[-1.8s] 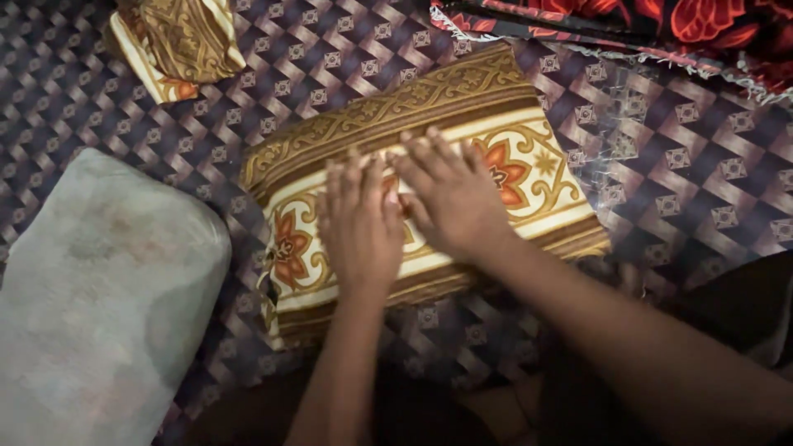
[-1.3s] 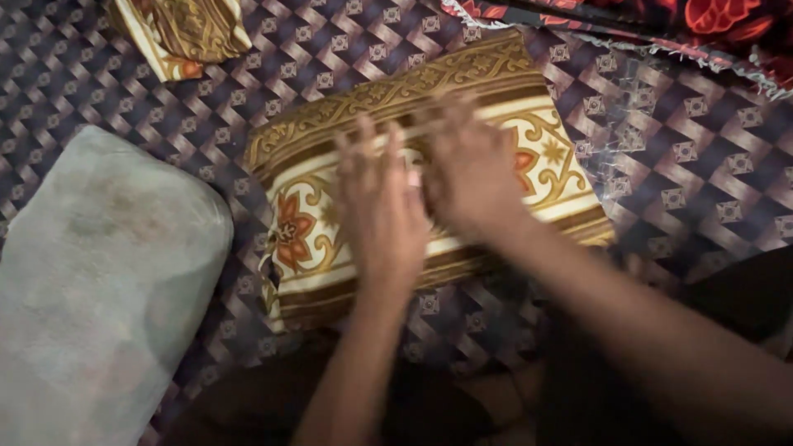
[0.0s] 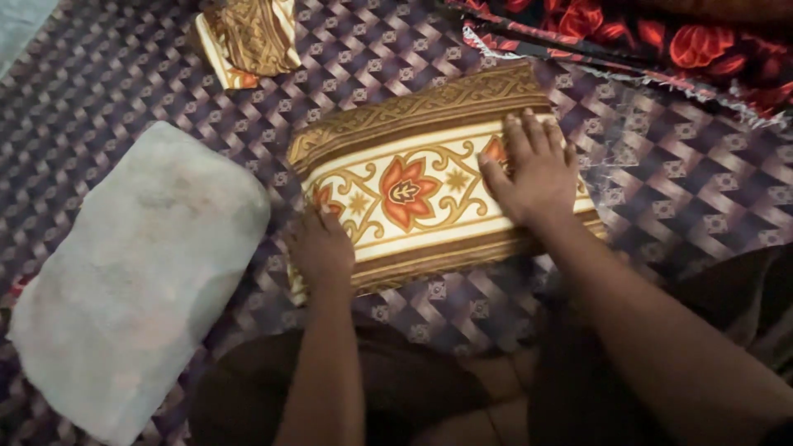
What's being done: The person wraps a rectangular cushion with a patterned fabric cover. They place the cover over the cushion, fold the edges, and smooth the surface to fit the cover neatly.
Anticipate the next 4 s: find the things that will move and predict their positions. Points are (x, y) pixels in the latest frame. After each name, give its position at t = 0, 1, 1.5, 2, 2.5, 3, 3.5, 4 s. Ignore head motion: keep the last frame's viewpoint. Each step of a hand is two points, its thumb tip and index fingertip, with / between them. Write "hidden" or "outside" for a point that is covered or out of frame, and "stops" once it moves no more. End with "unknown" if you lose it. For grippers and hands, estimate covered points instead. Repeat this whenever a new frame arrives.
cushion in gold floral cover with ties: (440, 186) (441, 171) (435, 176) (439, 183) (453, 182) (444, 172) (444, 175) (453, 172)
left hand: (328, 211)/(305, 199) (388, 148)/(392, 133) (340, 139)/(324, 124) (351, 246)/(323, 212) (366, 250)/(362, 214) (312, 214)/(313, 212) (348, 228)/(335, 213) (308, 200)/(320, 196)
right hand: (478, 159)/(505, 112) (460, 113)/(475, 62) (466, 94)/(486, 60) (384, 215)/(388, 168) (405, 212)/(403, 167) (317, 237)/(304, 206) (316, 179)/(311, 184) (288, 167)/(309, 181)

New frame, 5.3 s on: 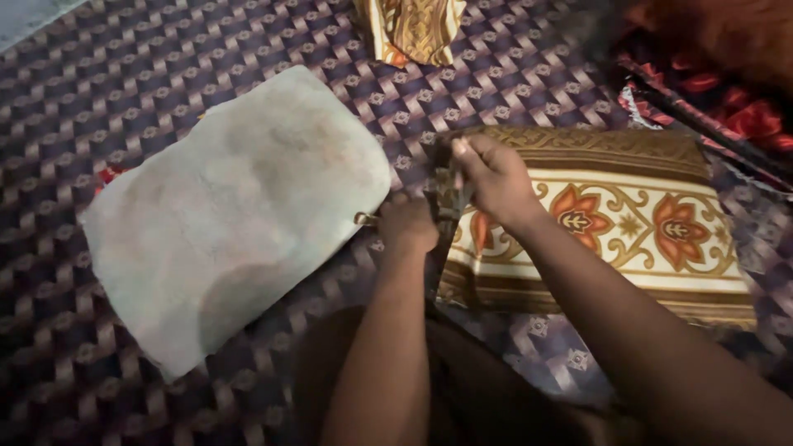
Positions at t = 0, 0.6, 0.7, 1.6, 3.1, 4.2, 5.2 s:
left hand: (428, 232)/(425, 204) (424, 171)/(422, 167) (433, 166)/(431, 161) (447, 203)/(450, 209) (406, 181)/(408, 171) (420, 175)/(426, 176) (410, 160)/(410, 153)
right hand: (456, 149)/(451, 164) (432, 192)/(422, 168) (435, 196)/(434, 179) (443, 181)/(437, 184) (492, 205)/(488, 200) (448, 200)/(442, 192) (444, 196)/(438, 191)

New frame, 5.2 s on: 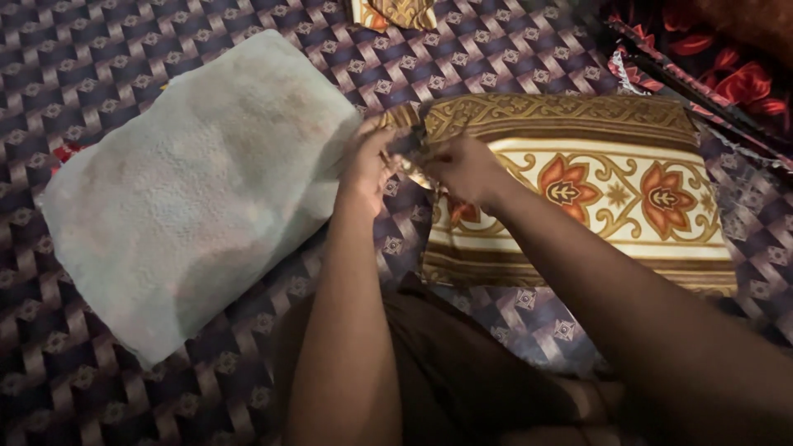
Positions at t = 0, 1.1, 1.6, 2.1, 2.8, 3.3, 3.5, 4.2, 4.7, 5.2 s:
cushion in gold floral cover with ties: (575, 192) (576, 186) (575, 188) (577, 186) (579, 187) (571, 197) (564, 205) (568, 202) (580, 210) (576, 191)
left hand: (391, 132)/(392, 123) (420, 122)/(431, 165) (427, 170)/(430, 165) (417, 180)/(418, 177) (394, 158)/(398, 150) (447, 184)/(427, 177) (438, 182)/(421, 173) (434, 175)/(389, 142) (480, 186)/(449, 150) (536, 158)/(526, 128)
right hand: (428, 169)/(422, 163) (433, 182)/(425, 176) (444, 163)/(441, 147) (453, 155)/(455, 150) (458, 143)/(449, 113) (518, 194)/(513, 149) (650, 185)/(665, 146) (660, 192)/(708, 165) (604, 195)/(638, 155) (553, 161)/(557, 122)

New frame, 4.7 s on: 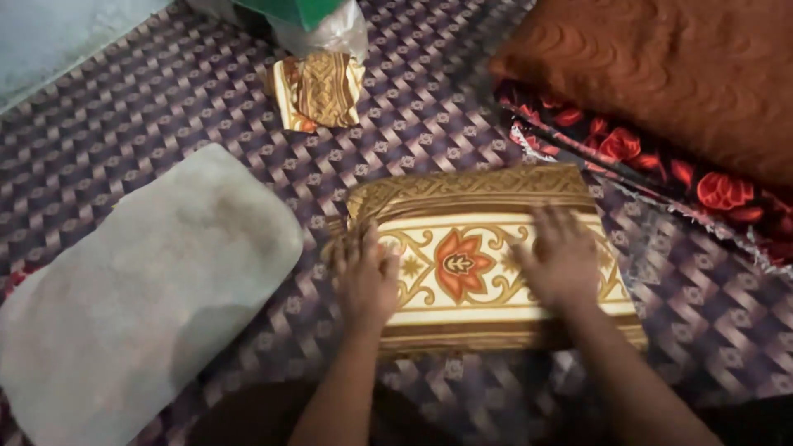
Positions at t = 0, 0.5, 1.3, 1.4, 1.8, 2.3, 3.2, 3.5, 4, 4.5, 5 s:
cushion in gold floral cover with ties: (486, 260) (481, 243) stops
left hand: (398, 247)/(369, 217) (451, 214)/(441, 188) (472, 250)/(465, 214) (475, 264)/(468, 222) (450, 267)/(417, 226) (485, 292)/(473, 244) (461, 251)/(454, 215) (417, 220)/(394, 192) (456, 195)/(443, 166) (410, 182)/(389, 164) (472, 239)/(454, 206)
right hand: (511, 242)/(536, 202) (466, 215)/(465, 180) (474, 262)/(479, 219) (475, 266)/(478, 220) (534, 261)/(571, 218) (478, 287)/(480, 237) (470, 253)/(482, 211) (532, 212)/(563, 184) (465, 201)/(466, 166) (547, 179)/(573, 156) (480, 248)/(487, 213)

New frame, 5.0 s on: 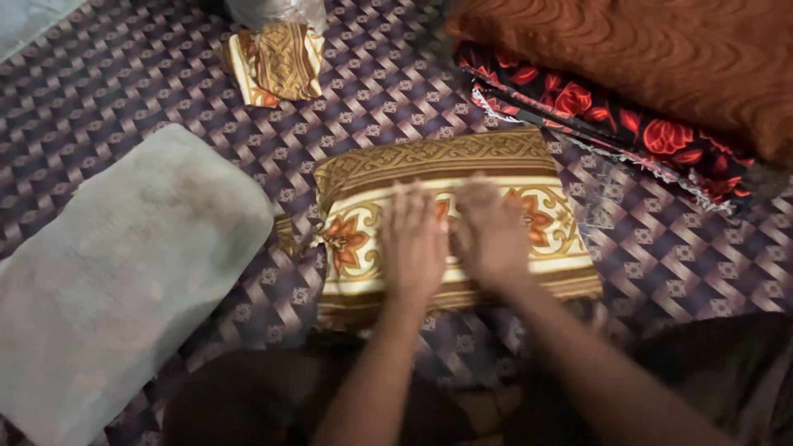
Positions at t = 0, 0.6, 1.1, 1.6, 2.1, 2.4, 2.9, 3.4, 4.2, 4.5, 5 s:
left hand: (444, 219)/(425, 188) (432, 240)/(402, 203) (460, 257)/(434, 205) (395, 230)/(358, 206) (424, 223)/(409, 190) (399, 197)/(377, 168) (431, 191)/(419, 164) (380, 214)/(347, 190) (409, 244)/(368, 215) (454, 308)/(434, 229) (413, 288)/(370, 224)
right hand: (452, 227)/(457, 193) (497, 226)/(526, 183) (466, 254)/(467, 206) (502, 213)/(537, 182) (441, 225)/(448, 184) (492, 176)/(521, 149) (433, 193)/(436, 157) (517, 199)/(558, 178) (504, 225)/(544, 191) (441, 294)/(455, 225) (509, 259)/(536, 178)

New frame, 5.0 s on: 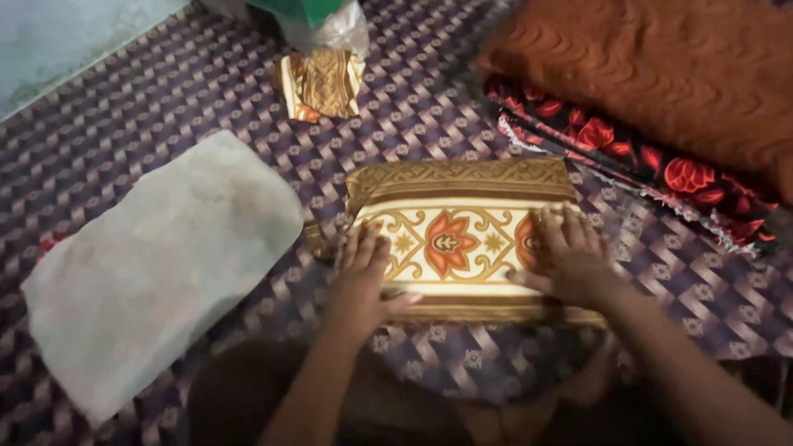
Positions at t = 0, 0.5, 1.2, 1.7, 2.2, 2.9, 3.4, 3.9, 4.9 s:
left hand: (420, 299)/(385, 236) (399, 246)/(402, 212) (406, 177)/(392, 163) (438, 219)/(428, 188) (395, 233)/(378, 204) (447, 262)/(437, 223) (445, 249)/(440, 217) (445, 232)/(444, 217) (444, 221)/(426, 189)
right hand: (514, 281)/(545, 207) (502, 245)/(512, 191) (505, 174)/(522, 153) (487, 224)/(498, 192) (527, 229)/(557, 199) (495, 251)/(522, 214) (473, 257)/(492, 223) (475, 222)/(499, 184) (490, 211)/(487, 171)

